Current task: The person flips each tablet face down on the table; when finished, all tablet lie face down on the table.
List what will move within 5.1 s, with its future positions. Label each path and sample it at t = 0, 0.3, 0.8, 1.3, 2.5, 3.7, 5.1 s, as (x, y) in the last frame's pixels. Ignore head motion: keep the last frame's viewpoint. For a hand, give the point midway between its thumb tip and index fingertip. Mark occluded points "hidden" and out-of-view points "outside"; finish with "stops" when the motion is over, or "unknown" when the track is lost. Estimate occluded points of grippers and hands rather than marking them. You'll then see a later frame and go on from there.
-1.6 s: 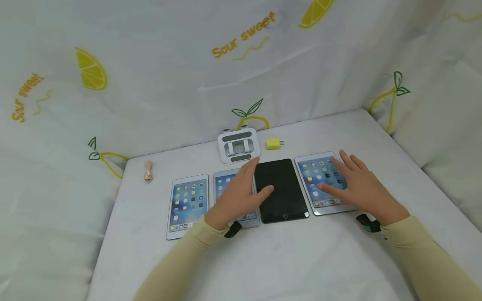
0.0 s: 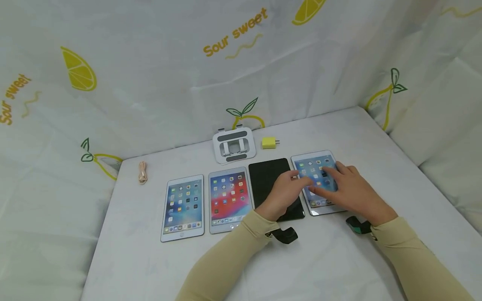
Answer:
left hand: (312, 176) (311, 174) (308, 170) (308, 168) (308, 164) (311, 168) (323, 187)
right hand: (325, 179) (324, 180) (320, 182) (315, 179) (313, 176) (316, 173) (354, 169)

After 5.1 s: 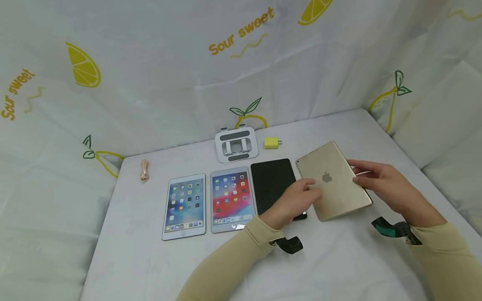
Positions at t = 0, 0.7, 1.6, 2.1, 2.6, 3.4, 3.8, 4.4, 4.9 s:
gray tablet with black screen: (277, 188) (277, 188) (277, 188) (277, 188) (277, 188) (275, 191) (275, 188) (270, 186) (267, 186)
left hand: (326, 188) (323, 188) (299, 182) (271, 185) (268, 184) (266, 181) (261, 175) stops
right hand: (357, 170) (357, 178) (332, 172) (286, 182) (286, 181) (284, 183) (279, 182) (272, 179) (269, 178)

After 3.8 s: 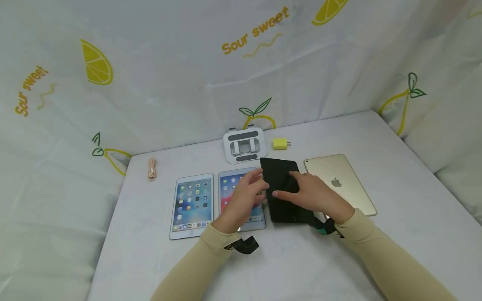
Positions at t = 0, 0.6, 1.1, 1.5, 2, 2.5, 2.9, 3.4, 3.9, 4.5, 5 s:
gray tablet with black screen: (286, 190) (281, 187) (279, 187) (277, 187) (274, 189) (275, 188) (282, 187) (292, 187) (292, 191) stops
right hand: (289, 183) (282, 180) (279, 179) (276, 180) (275, 180) (277, 179) (287, 174) (307, 175) (312, 181) stops

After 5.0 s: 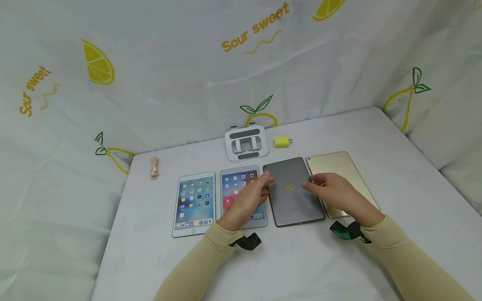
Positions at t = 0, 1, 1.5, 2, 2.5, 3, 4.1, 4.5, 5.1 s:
left hand: (278, 176) (270, 176) (239, 184) (237, 184) (231, 181) (227, 180) (225, 174) (228, 173) (231, 172)
right hand: (313, 182) (289, 178) (250, 191) (249, 191) (249, 192) (248, 192) (242, 188) (239, 186) (237, 187)

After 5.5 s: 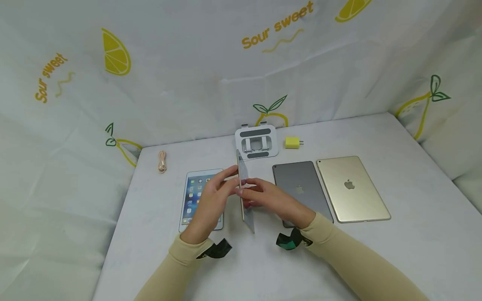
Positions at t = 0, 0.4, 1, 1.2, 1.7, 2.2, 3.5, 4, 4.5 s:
gold tablet with red screen: (246, 191) (246, 191) (256, 191) (260, 191) (259, 193) (255, 196) stops
left hand: (243, 172) (240, 169) (250, 176) (252, 179) (249, 181) (242, 179) stops
right hand: (246, 187) (248, 185) (260, 182) (268, 181) (273, 185) (275, 188) (273, 193) stops

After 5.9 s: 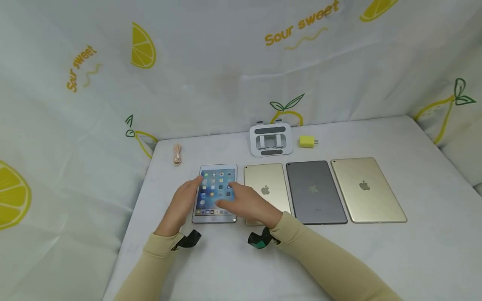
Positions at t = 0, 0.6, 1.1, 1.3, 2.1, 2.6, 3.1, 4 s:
gold tablet with blue screen: (215, 193) (217, 188) (224, 184) (225, 183) (227, 182) (226, 182) (231, 183) (232, 187)
left hand: (204, 179) (205, 167) (215, 162) (218, 162) (223, 163) (223, 163) (230, 166) (229, 170)
right hand: (228, 194) (230, 186) (231, 184) (230, 182) (228, 181) (226, 181) (234, 177) (244, 180)

